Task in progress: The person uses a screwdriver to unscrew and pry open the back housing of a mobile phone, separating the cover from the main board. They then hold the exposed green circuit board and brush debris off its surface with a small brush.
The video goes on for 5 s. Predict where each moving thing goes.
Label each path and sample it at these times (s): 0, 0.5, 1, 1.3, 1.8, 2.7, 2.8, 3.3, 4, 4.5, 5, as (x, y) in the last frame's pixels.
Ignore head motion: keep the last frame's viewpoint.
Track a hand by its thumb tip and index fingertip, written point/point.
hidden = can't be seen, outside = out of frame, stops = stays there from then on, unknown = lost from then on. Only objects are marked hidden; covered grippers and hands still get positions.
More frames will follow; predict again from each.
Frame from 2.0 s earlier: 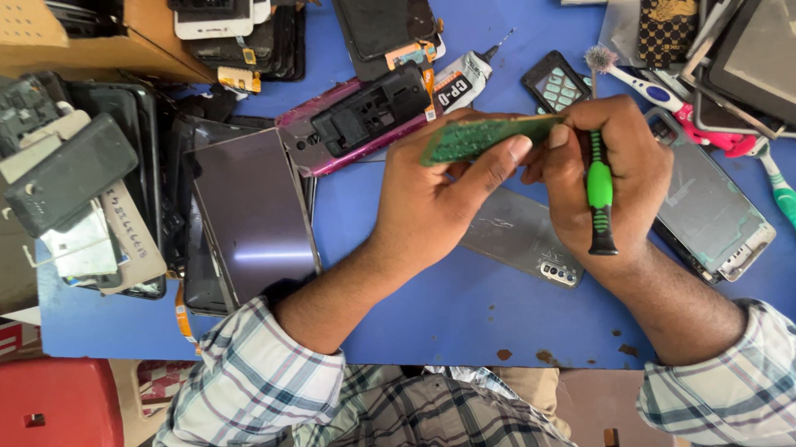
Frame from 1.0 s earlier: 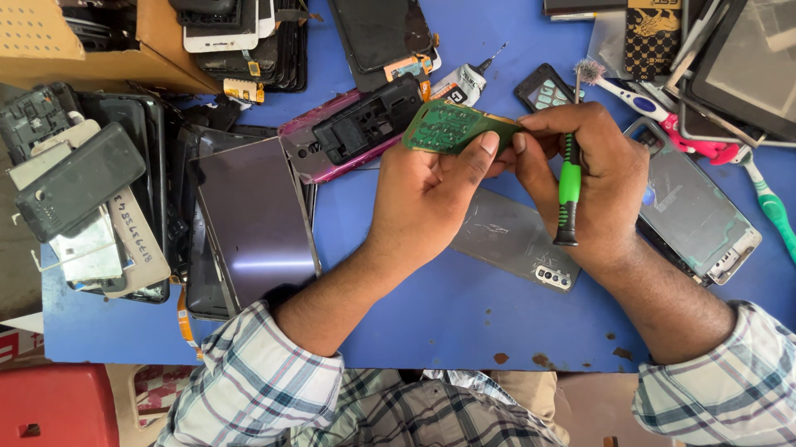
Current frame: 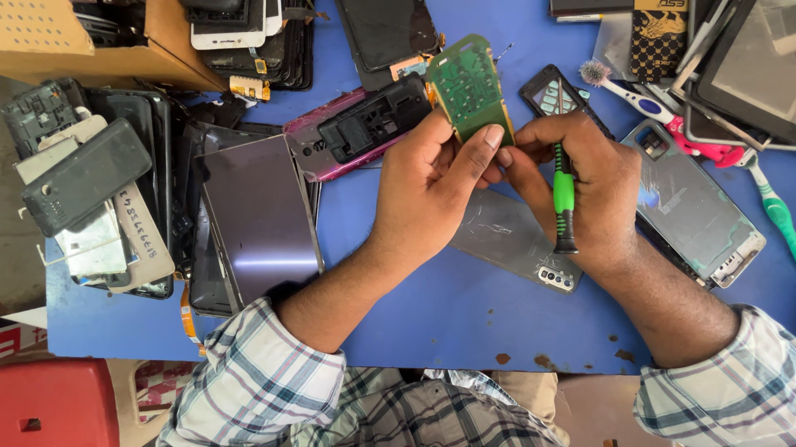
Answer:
green circuit board: (473, 97) (494, 106) (481, 99) (483, 103) (486, 105) (482, 106) (480, 106) (482, 104) (480, 101) (485, 109) (502, 139)
green and black screwdriver: (562, 174) (550, 192) (596, 193) (556, 198) (573, 186) (564, 189) (565, 188) (575, 182) (574, 175) (609, 140) (594, 145)
left hand: (495, 136)/(501, 132) (498, 136)/(500, 124) (488, 132)/(496, 115) (489, 135)/(495, 101) (496, 137)/(501, 118) (487, 129)/(499, 118) (487, 128)/(497, 120) (484, 129)/(498, 115) (480, 127)/(494, 116) (490, 132)/(497, 115) (512, 156)/(512, 146)
right hand: (504, 153)/(529, 136) (496, 161)/(507, 156) (578, 182)/(548, 135) (525, 170)/(545, 148) (533, 147)/(553, 133) (530, 155)/(542, 144) (530, 154)/(541, 143) (533, 150)/(545, 138) (533, 149)/(543, 135) (580, 116)/(592, 93) (528, 144)/(566, 97)

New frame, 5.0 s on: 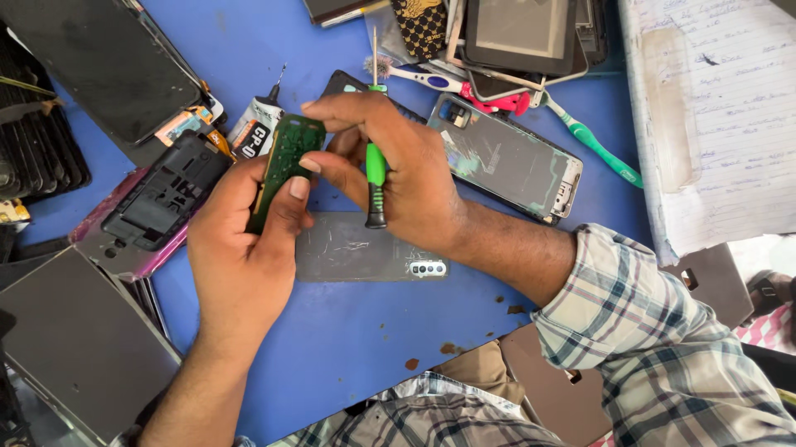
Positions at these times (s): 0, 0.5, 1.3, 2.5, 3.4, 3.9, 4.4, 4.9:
green circuit board: (284, 169) (245, 164) (260, 164) (245, 170) (270, 172) (284, 163) (285, 148) (276, 146)
green and black screwdriver: (374, 143) (370, 143) (353, 163) (373, 134) (384, 137) (390, 134) (390, 115) (378, 121)
left hand: (304, 181)/(304, 170) (260, 172)/(267, 166) (271, 178)/(275, 170) (245, 175)/(236, 163) (254, 175)/(257, 172) (212, 168)/(272, 162) (264, 174)/(268, 148) (268, 177)/(256, 150)
right hand: (316, 163)/(319, 109) (330, 153)/(322, 102) (303, 187)/(314, 156) (335, 127)/(329, 115) (335, 127)/(338, 114) (340, 117)/(352, 103) (342, 104)/(346, 94) (332, 102)/(338, 96)

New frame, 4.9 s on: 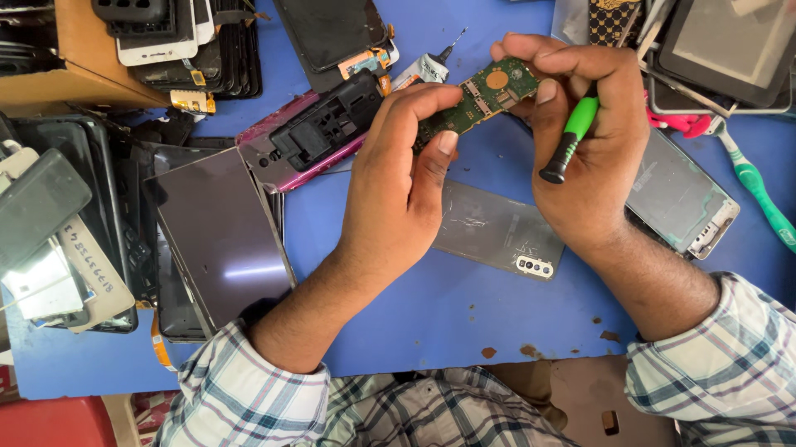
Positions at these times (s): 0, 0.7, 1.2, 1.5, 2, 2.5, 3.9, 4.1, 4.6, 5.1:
green circuit board: (473, 104) (478, 113) (473, 117) (464, 132) (463, 133) (460, 141) (457, 137) (447, 120) (435, 105) (435, 107)
green and black screwdriver: (588, 104) (587, 106) (582, 115) (570, 118) (566, 106) (557, 111) (568, 114) (588, 116) (540, 170) (523, 170)
left hand: (456, 132)/(450, 104) (479, 163)/(459, 79) (460, 163)/(450, 82) (461, 158)/(450, 99) (465, 156)/(449, 125) (465, 162)/(451, 134) (455, 143)/(442, 122) (438, 127)/(434, 103) (420, 116)/(428, 91) (423, 118)/(428, 91)
right hand: (546, 75)/(556, 69) (548, 74)/(556, 67) (526, 90)/(550, 76) (514, 103)/(537, 79) (505, 112)/(527, 73) (496, 120)/(514, 85) (531, 103)/(526, 86) (620, 113)/(548, 75) (517, 136)/(492, 129) (482, 138)/(493, 122)

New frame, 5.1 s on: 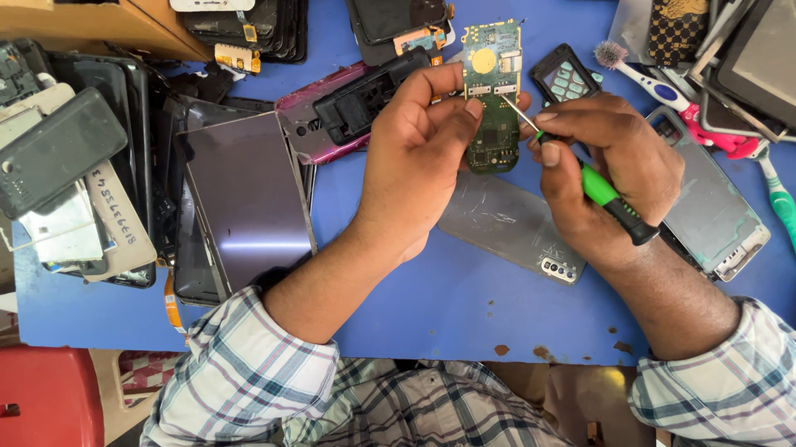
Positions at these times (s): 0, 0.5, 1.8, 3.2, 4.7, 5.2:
green and black screwdriver: (581, 170) (550, 171) (537, 177) (547, 182) (550, 181) (545, 186)
left hand: (478, 106)/(487, 79) (473, 103)/(486, 71) (482, 101)/(490, 67) (477, 104)/(485, 80) (493, 110)/(487, 70) (462, 96)/(469, 83)
right hand: (542, 133)/(556, 118) (518, 144)/(541, 134) (482, 189)/(536, 103) (484, 180)/(530, 116) (500, 189)/(562, 79) (510, 153)/(516, 112)

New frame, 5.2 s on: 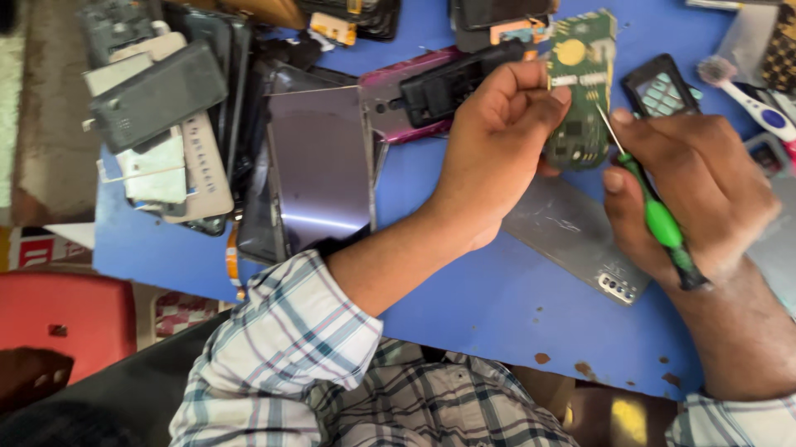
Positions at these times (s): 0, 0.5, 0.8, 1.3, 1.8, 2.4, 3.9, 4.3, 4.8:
green circuit board: (578, 91) (575, 71) (569, 74) (583, 117) (589, 138) (574, 167) (547, 148) (567, 109) (611, 79)
green and black screwdriver: (650, 199) (643, 202) (664, 195) (679, 145) (653, 116) (623, 124) stops
green and white toothbrush: outside outside outside outside outside outside outside (750, 145) (722, 125)
left hand: (559, 95)/(567, 83) (565, 86)/(557, 77) (563, 91)/(549, 86) (573, 125)/(557, 97) (581, 139)/(574, 102) (565, 173)/(562, 149) (549, 154)/(532, 147) (558, 113)/(577, 79) (588, 99)/(593, 58)
right hand: (606, 160)/(625, 117) (614, 160)/(628, 146) (633, 152)/(650, 150) (684, 126)/(693, 126) (687, 127)/(667, 106) (671, 146)/(663, 103) outside (701, 181)/(698, 156) (671, 110)/(674, 114)

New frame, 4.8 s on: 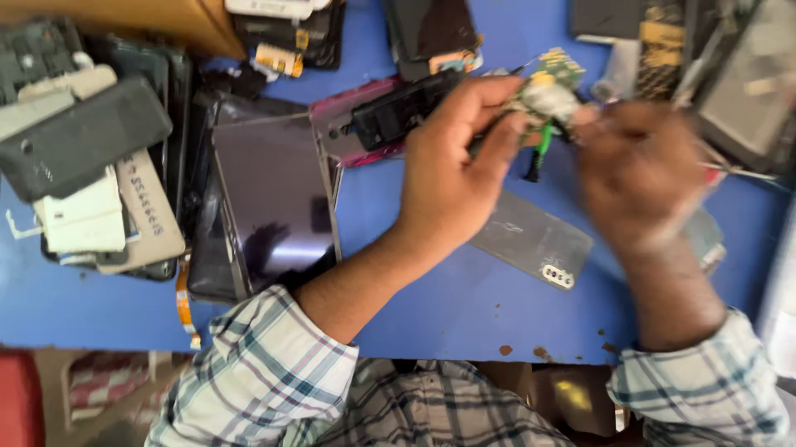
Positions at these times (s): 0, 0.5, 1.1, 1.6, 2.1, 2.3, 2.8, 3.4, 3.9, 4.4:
green circuit board: (537, 102) (552, 104) (551, 116) (556, 122) (551, 120) (549, 121) (539, 120) (533, 124) (543, 118) (535, 93)
green and white toothbrush: (616, 134) (617, 135) (675, 118) (627, 143) (677, 120) (618, 138) (627, 127) (610, 137) (615, 133) (634, 120)
left hand: (522, 118)/(522, 86) (533, 122)/(527, 100) (538, 130)/(523, 124) (540, 137)/(527, 126) (538, 134)/(526, 129) (534, 136)/(523, 128) (528, 129)/(518, 120) (526, 132)/(516, 118) (532, 125)/(538, 80) (519, 121)/(520, 81)
right hand: (583, 125)/(586, 128) (593, 123)/(608, 143) (618, 129)/(626, 132) (600, 147)/(603, 151) (607, 126)/(618, 138) (590, 135)/(607, 152) (607, 130)/(611, 141) (583, 132)/(599, 146) (581, 118)/(602, 140) (588, 106)/(604, 128)

